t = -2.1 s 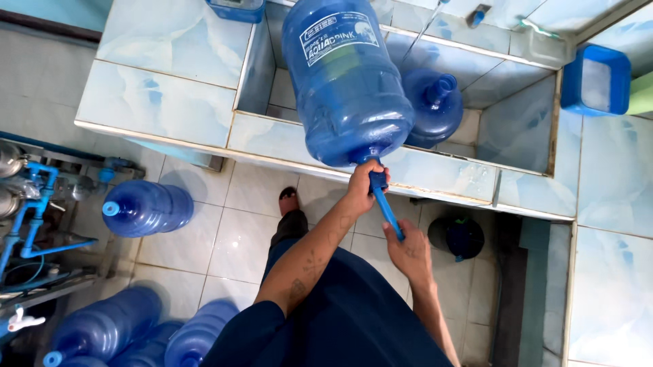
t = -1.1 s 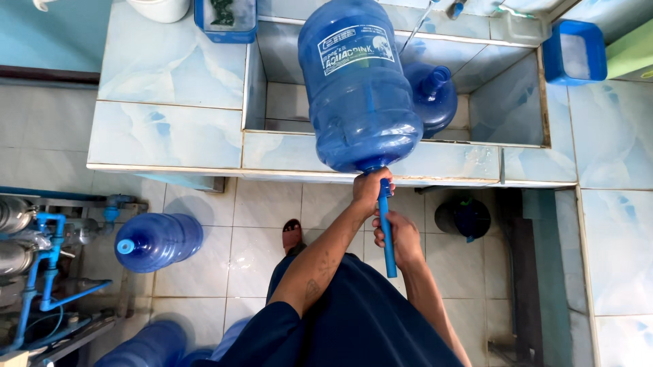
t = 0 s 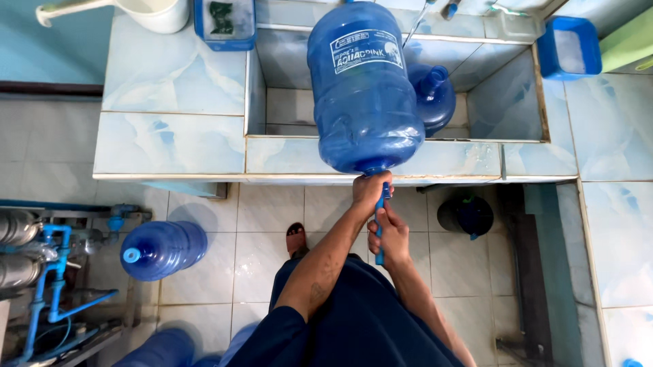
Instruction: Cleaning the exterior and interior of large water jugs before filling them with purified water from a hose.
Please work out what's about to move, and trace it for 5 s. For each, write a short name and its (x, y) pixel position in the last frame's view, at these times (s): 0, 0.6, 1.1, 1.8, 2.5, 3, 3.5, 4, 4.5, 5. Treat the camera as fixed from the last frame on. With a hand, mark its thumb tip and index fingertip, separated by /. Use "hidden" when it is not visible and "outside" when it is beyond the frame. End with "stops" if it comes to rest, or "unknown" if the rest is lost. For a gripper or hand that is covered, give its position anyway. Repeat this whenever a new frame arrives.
blue hooked plastic rod: (383, 163) (383, 161) (383, 160) (383, 162) (382, 172) (380, 164) (376, 169) (378, 172) (380, 185) (378, 186)
green and yellow sponge: (367, 53) (358, 65) (360, 60) (360, 63) (325, 75) (362, 18) (352, 28) (376, 35) (345, 47) (354, 48)
left hand: (393, 182)/(391, 186) (395, 182)/(393, 185) (396, 181)/(395, 186) (396, 181)/(394, 186) (399, 179)/(395, 185) (396, 184)/(395, 187) (394, 186)/(388, 186) (395, 188)/(389, 186) (391, 179)/(387, 179) (395, 168)/(387, 171)
right hand: (379, 210)/(380, 200) (384, 226)/(388, 209) (385, 225)/(391, 205) (386, 231)/(389, 209) (390, 224)/(391, 205) (392, 219)/(377, 217) (387, 228)/(374, 225) (389, 229)/(373, 227) (392, 242)/(379, 239) (385, 253)/(380, 248)

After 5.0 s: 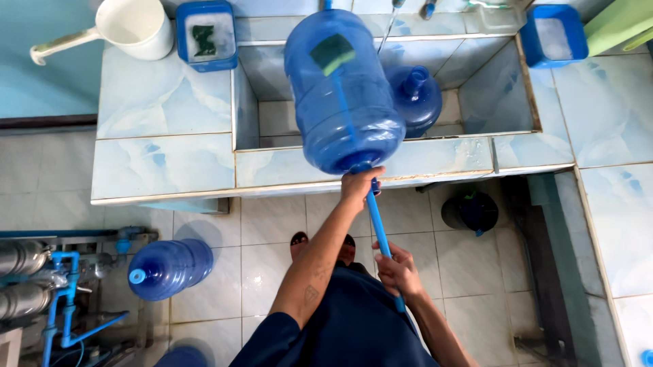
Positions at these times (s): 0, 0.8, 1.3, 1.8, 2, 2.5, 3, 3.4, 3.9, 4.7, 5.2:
large blue water jug with white label: (343, 92) (336, 93) (339, 94) (343, 99) (338, 101) (337, 99) (341, 104) (351, 99) (355, 100) (340, 98) (333, 99)
blue hooked plastic rod: (368, 188) (367, 193) (371, 198) (372, 204) (375, 208) (380, 213) (386, 219) (386, 216) (384, 224) (376, 227) (380, 222)
green and yellow sponge: (333, 54) (320, 57) (349, 63) (337, 72) (332, 77) (335, 95) (330, 102) (341, 96) (343, 100) (335, 98) (346, 93)
left hand: (385, 169)/(378, 173) (383, 170)/(377, 174) (383, 173)/(376, 173) (389, 179)/(378, 178) (390, 182)/(379, 180) (386, 179)/(381, 181) (391, 184)/(387, 185) (387, 182)/(382, 181) (393, 188)/(387, 186) (384, 183)/(377, 186) (382, 183)/(377, 184)
right hand: (378, 255)/(374, 250) (375, 262)/(377, 262) (379, 274)/(383, 271) (382, 274)/(385, 271) (373, 245)/(375, 243) (383, 235)/(384, 244) (385, 241)/(387, 245) (384, 237)/(388, 246) (384, 243)/(387, 251) stops

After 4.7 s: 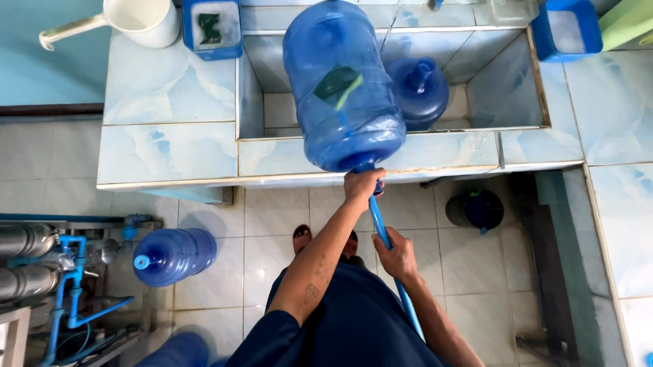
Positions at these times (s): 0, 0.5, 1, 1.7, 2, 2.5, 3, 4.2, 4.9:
blue hooked plastic rod: (377, 217) (382, 212) (383, 214) (376, 211) (388, 212) (388, 218) (389, 217) (393, 225) (387, 219)
green and yellow sponge: (338, 87) (348, 81) (352, 82) (354, 82) (350, 87) (347, 94) (373, 94) (368, 99) (360, 97)
right hand: (377, 235)/(380, 242) (380, 233)/(384, 243) (383, 233)/(387, 245) (378, 225)/(373, 227) (389, 224)/(383, 226) (392, 231)/(387, 232) (395, 234)/(386, 241) (393, 241)/(391, 249) (386, 236)/(384, 236)

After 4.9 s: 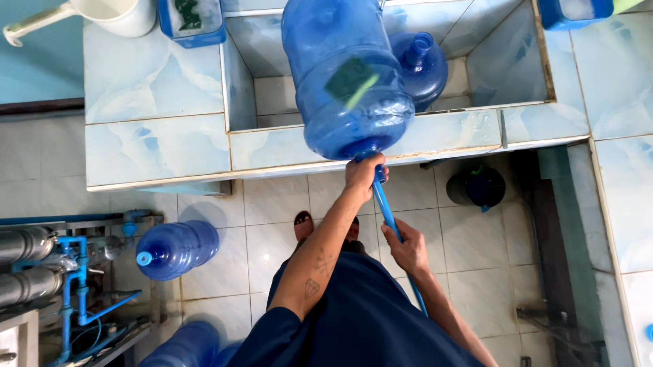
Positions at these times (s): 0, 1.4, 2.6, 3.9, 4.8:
large blue water jug with white label: (346, 74) (338, 74) (321, 82) (295, 83) (316, 63)
blue hooked plastic rod: (386, 209) (389, 215) (388, 228) (408, 225) (388, 214)
green and yellow sponge: (352, 84) (347, 89) (353, 99) (332, 110) (348, 85)
left hand: (387, 157)/(381, 160) (382, 165)/(379, 167) (377, 158)/(372, 156) (367, 149)/(365, 152) (374, 139)/(367, 141)
right hand: (385, 227)/(383, 227) (391, 230)/(387, 229) (393, 245)/(388, 253) (413, 252)/(420, 243) (391, 248)/(392, 242)

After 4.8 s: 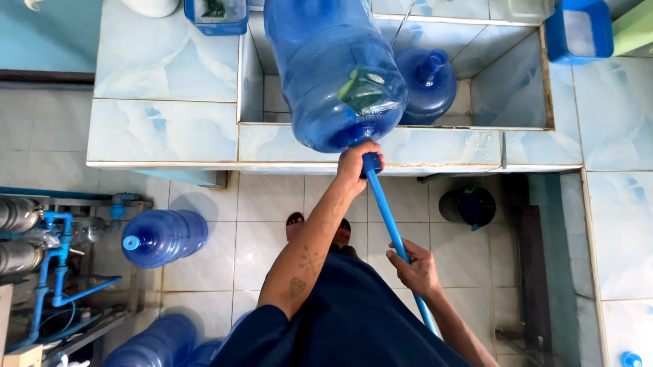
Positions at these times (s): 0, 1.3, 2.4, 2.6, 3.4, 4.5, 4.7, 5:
large blue water jug with white label: (335, 66) (319, 69) (303, 84) (301, 80) (333, 86) (346, 78) (353, 73) (347, 72)
blue hooked plastic rod: (389, 221) (395, 213) (382, 208) (388, 231) (393, 236) (408, 189) (404, 178) (394, 154)
green and yellow sponge: (362, 91) (346, 80) (337, 124) (350, 119) (360, 124) (371, 93) (373, 87) (357, 69)
left hand: (383, 146)/(375, 148) (356, 114)/(355, 124) (368, 148)/(367, 154) (364, 159)/(360, 154) (380, 160)/(375, 164) (382, 81)/(383, 88) (373, 66)/(381, 76) (353, 58)/(367, 70)
right hand: (389, 254)/(389, 248) (403, 235)/(403, 233) (368, 198)/(379, 215) (372, 203)/(379, 223) (376, 211)/(387, 232) (415, 192)/(413, 201) (405, 174)/(405, 182) (389, 144)/(392, 151)

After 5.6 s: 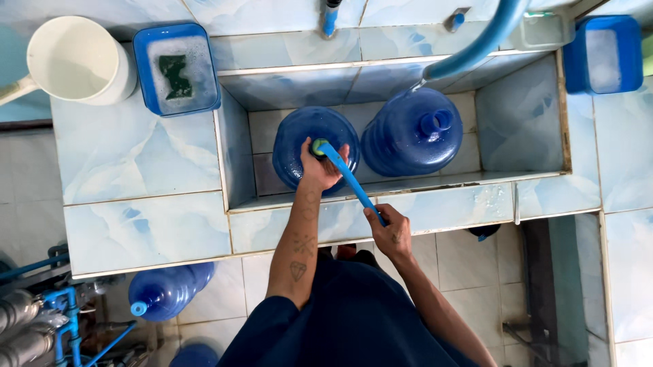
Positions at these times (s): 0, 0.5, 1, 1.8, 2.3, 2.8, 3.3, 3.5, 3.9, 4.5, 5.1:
large blue water jug with white label: (316, 149) (304, 147) (304, 147) (304, 147) (304, 147) (304, 147) (304, 147) (304, 147) (321, 148) (295, 150) (286, 149)
blue hooked plastic rod: (375, 214) (370, 208) (420, 184) (364, 45) stops
green and yellow sponge: (319, 147) (307, 148) (305, 139) (343, 216) (358, 158) (383, 135) (410, 108) (487, 86) (591, 66) stops
large blue water jug: (412, 133) (412, 133) (412, 133) (412, 133) (412, 133) (412, 133) (412, 133) (412, 133) (412, 133) (394, 131) (369, 124)
left hand: (308, 138)/(335, 147) (310, 163)/(291, 139) (317, 140)/(296, 124) (345, 205)/(323, 201) (352, 139)/(359, 138) (368, 83)/(377, 89) (418, 83)/(419, 86) (401, 116)/(392, 108) (337, 140)/(328, 132) (282, 152)/(279, 140) (306, 61)/(289, 34)
right hand: (368, 210)/(371, 214) (361, 207)/(362, 210) (391, 168)/(393, 168) (311, 45)/(323, 52) (351, 93)/(351, 86) (415, 95)/(414, 95) (429, 110)/(434, 94) (507, 90)/(516, 82) (545, 88)/(553, 90) (381, 131)/(384, 111) (409, 168)/(416, 150)

